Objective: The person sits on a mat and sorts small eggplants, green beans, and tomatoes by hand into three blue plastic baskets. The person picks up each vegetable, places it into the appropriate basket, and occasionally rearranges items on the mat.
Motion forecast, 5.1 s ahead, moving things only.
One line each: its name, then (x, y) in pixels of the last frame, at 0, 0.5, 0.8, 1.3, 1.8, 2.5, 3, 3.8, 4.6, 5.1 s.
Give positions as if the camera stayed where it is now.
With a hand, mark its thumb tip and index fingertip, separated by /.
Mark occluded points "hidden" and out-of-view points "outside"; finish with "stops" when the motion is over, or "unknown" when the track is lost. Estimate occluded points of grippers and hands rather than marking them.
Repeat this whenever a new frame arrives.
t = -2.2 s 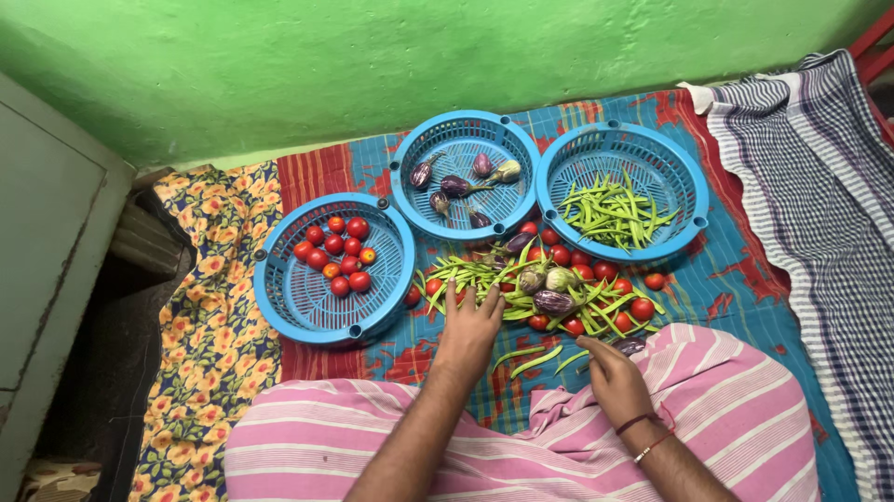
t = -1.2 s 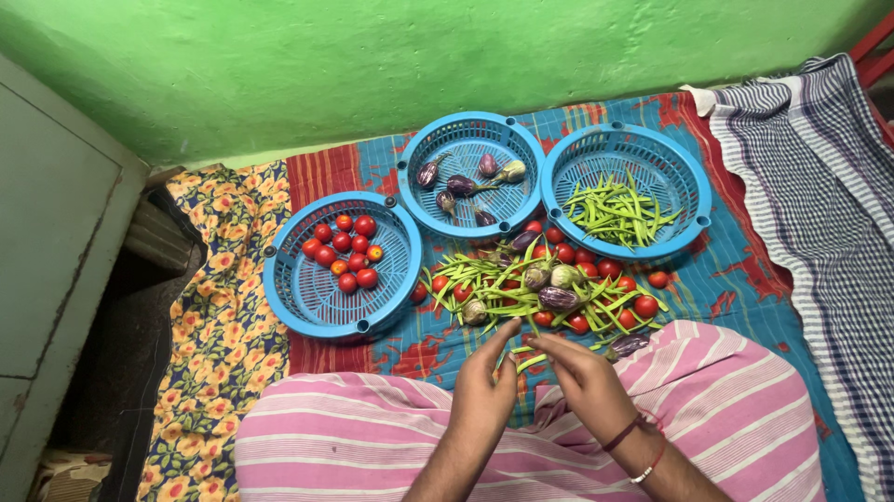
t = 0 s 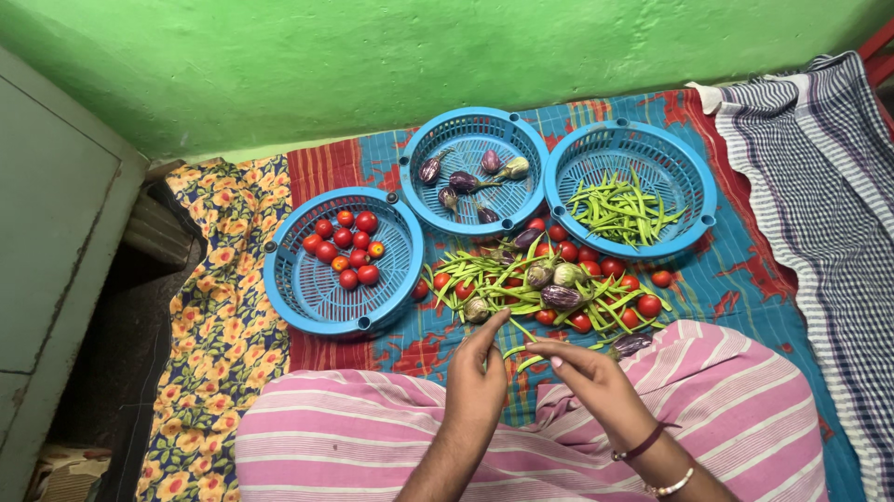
green bean: (521, 329) (531, 329) (530, 330) (527, 325) (554, 310) (647, 223) hidden hidden hidden hidden
curved green bean: (514, 350) (514, 350) (514, 350) (514, 350) (514, 350) (514, 350) (533, 346) (529, 346) (540, 319) (541, 320)
left hand: (494, 346)/(505, 308) (509, 355)/(517, 313) (506, 350)/(511, 313) (490, 349)/(498, 311) (468, 347)/(479, 305) (462, 367)/(469, 335) (506, 387)/(516, 365) (505, 380)/(510, 359) (523, 369)/(534, 346) (528, 381)/(541, 348)
right hand: (551, 363)/(529, 348) (556, 361)/(536, 343) (559, 363)/(538, 341) (568, 362)/(552, 338) (591, 355)/(577, 333) (666, 247)/(656, 233) (601, 351)/(591, 335) (593, 358)/(583, 344) (555, 348)/(536, 338) (556, 352)/(535, 340)

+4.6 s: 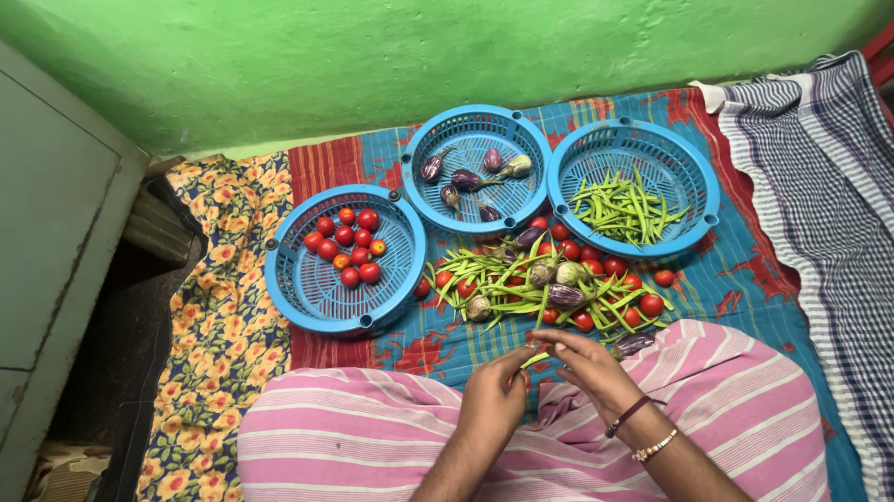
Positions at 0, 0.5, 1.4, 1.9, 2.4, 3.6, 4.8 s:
curved green bean: (539, 318) (539, 319) (558, 323) (563, 320) (662, 192) hidden hidden
light green bean: (536, 358) (536, 358) (536, 358) (536, 358) (536, 358) (546, 353) (555, 321)
left hand: (522, 368)/(534, 345) (527, 380)/(540, 347) (520, 401)/(542, 359) (524, 396)/(551, 353) (472, 371)/(482, 340) (507, 388)/(522, 362) (535, 388)/(552, 346)
right hand: (555, 348)/(535, 337) (555, 352)/(535, 340) (592, 311)/(573, 294) (566, 347)/(549, 331) (673, 230)/(663, 217) (589, 357)/(578, 341) (566, 339)/(548, 325)

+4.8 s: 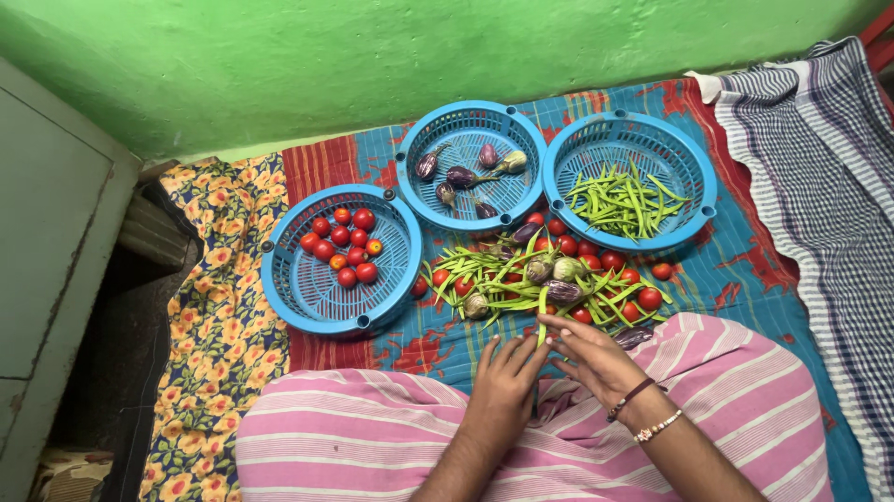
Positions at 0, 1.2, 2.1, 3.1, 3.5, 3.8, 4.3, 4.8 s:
purple striped eggplant: (563, 291) (563, 291) (563, 291) (563, 291) (563, 291) (558, 296) (546, 297) (512, 324)
light green bean: (542, 315) (543, 305) (641, 213) hidden hidden hidden hidden hidden
long green bean: hidden hidden hidden hidden hidden (579, 312) (568, 324) (528, 338)
left hand: (530, 383)/(546, 340) (520, 380)/(537, 345) (497, 368)/(503, 348) (501, 375)/(509, 343) (501, 376)/(508, 341) (503, 374)/(509, 341) (522, 366)/(531, 329) (515, 355)/(529, 314)
right hand: (561, 334)/(543, 320) (560, 340)/(540, 321) (661, 235)/(649, 222) (564, 335)/(559, 316) (567, 332)/(559, 308) (579, 333)/(571, 319) (577, 335)/(564, 320) (544, 360)/(528, 339)

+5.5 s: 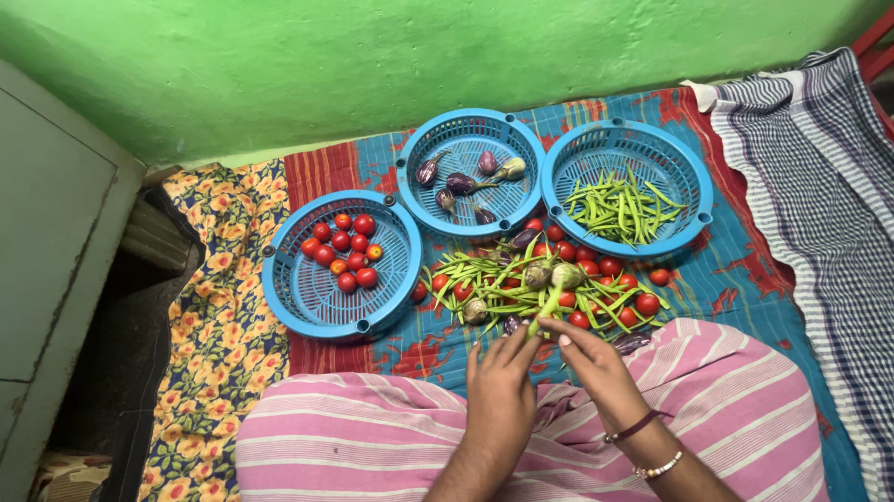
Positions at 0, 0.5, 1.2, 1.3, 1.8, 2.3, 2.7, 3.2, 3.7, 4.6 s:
long green bean: (546, 310) (550, 332) (562, 325) (566, 327) (563, 330) (556, 335) (607, 328) (637, 215) hidden hidden
left hand: (522, 376)/(537, 334) (530, 383)/(545, 344) (529, 391)/(554, 350) (532, 393)/(556, 353) (519, 391)/(545, 350) (518, 385)/(532, 349) (469, 370)/(479, 343) (476, 388)/(487, 363) (479, 347)/(488, 326) (482, 341)/(489, 318)
right hand: (562, 342)/(544, 323) (568, 336)/(548, 324) (591, 312)/(570, 300) (601, 307)/(581, 293) (613, 308)/(592, 297) (603, 331)/(579, 319) (624, 334)/(606, 316) (669, 223)/(652, 214) (604, 338)/(593, 325) (599, 345)/(586, 331)

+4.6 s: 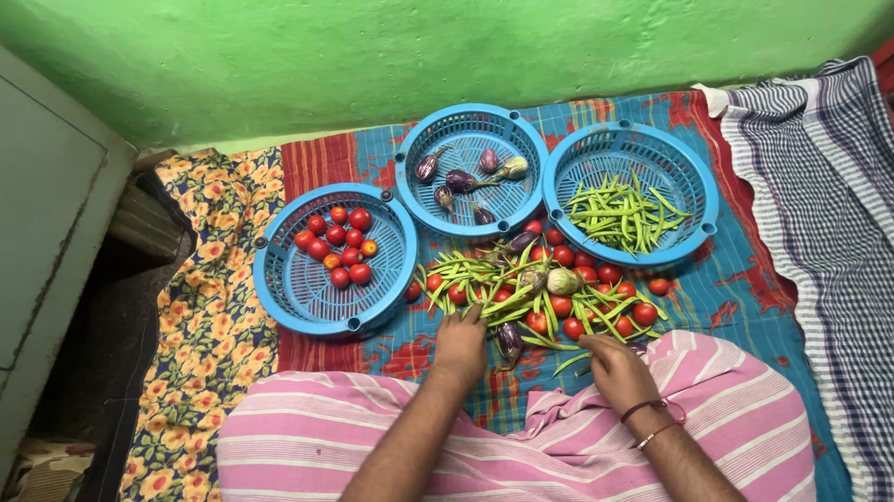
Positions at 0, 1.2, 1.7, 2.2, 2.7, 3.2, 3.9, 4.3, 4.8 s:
green bean: (500, 312) (508, 322) (531, 325) (526, 335) (536, 318) (545, 327) (532, 339) (536, 344) (540, 353)
left hand: (476, 345)/(483, 322) (480, 372)/(492, 344) (514, 384)/(525, 356) (513, 392)/(525, 355) (516, 403)/(533, 360) (532, 400)/(546, 360) (520, 395)/(530, 355) (525, 391)/(533, 361) (525, 388)/(532, 362)
right hand: (594, 354)/(582, 339) (576, 360)/(563, 348) (563, 337)/(539, 324) (554, 355)/(531, 335) (566, 340)/(543, 325) (581, 329)/(559, 315) (559, 354)/(537, 334) (561, 347)/(546, 329) (552, 367)/(534, 350)

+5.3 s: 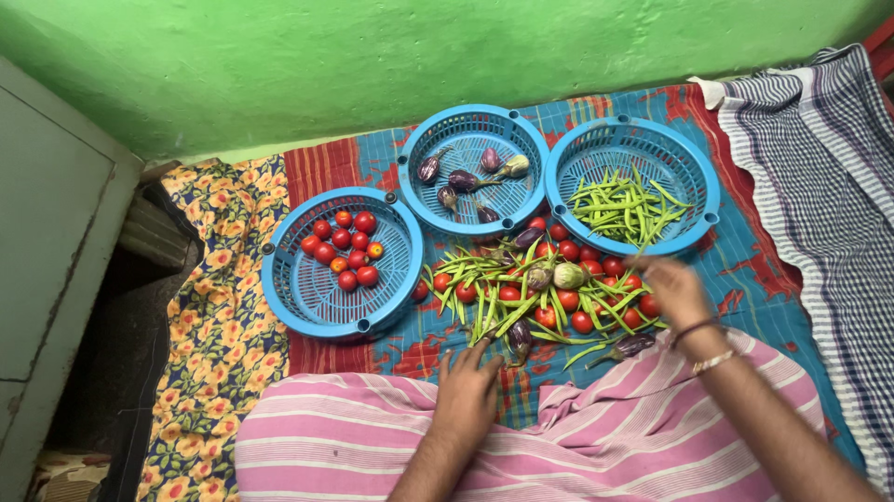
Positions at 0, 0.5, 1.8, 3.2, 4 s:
green bean: hidden (512, 316) (547, 333) stops
left hand: (493, 381)/(501, 357) (490, 382)/(507, 338) (521, 397)/(540, 353) (529, 394)/(545, 350) (517, 392)/(542, 347)
right hand: (645, 272)/(629, 264) (604, 315)/(594, 300) (554, 337)/(536, 321) (563, 333)/(543, 320) (562, 347)/(544, 334)

